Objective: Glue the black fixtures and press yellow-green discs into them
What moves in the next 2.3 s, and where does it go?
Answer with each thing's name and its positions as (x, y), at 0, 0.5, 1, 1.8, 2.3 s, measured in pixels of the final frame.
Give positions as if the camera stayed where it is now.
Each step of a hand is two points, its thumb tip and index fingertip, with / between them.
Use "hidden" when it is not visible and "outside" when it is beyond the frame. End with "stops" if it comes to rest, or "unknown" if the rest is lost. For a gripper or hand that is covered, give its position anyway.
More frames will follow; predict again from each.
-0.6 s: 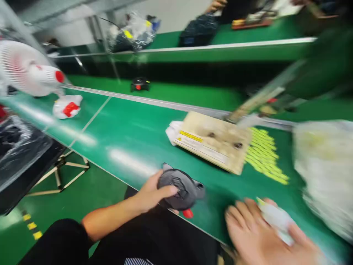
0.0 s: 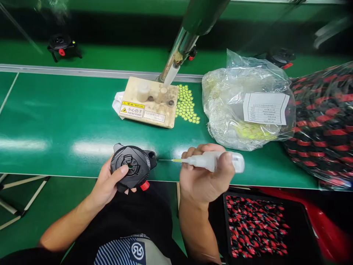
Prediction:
white glue bottle with yellow tip: (212, 161) (212, 192) (206, 187) stops
left hand: (130, 164)/(129, 161) (131, 165)/(130, 164) (131, 165)/(130, 163) (131, 168)/(131, 161) (134, 170)/(131, 158)
right hand: (230, 151)/(205, 151) (187, 172)/(191, 170) (182, 169)/(186, 166) (180, 172)/(186, 168) (180, 170)/(184, 171)

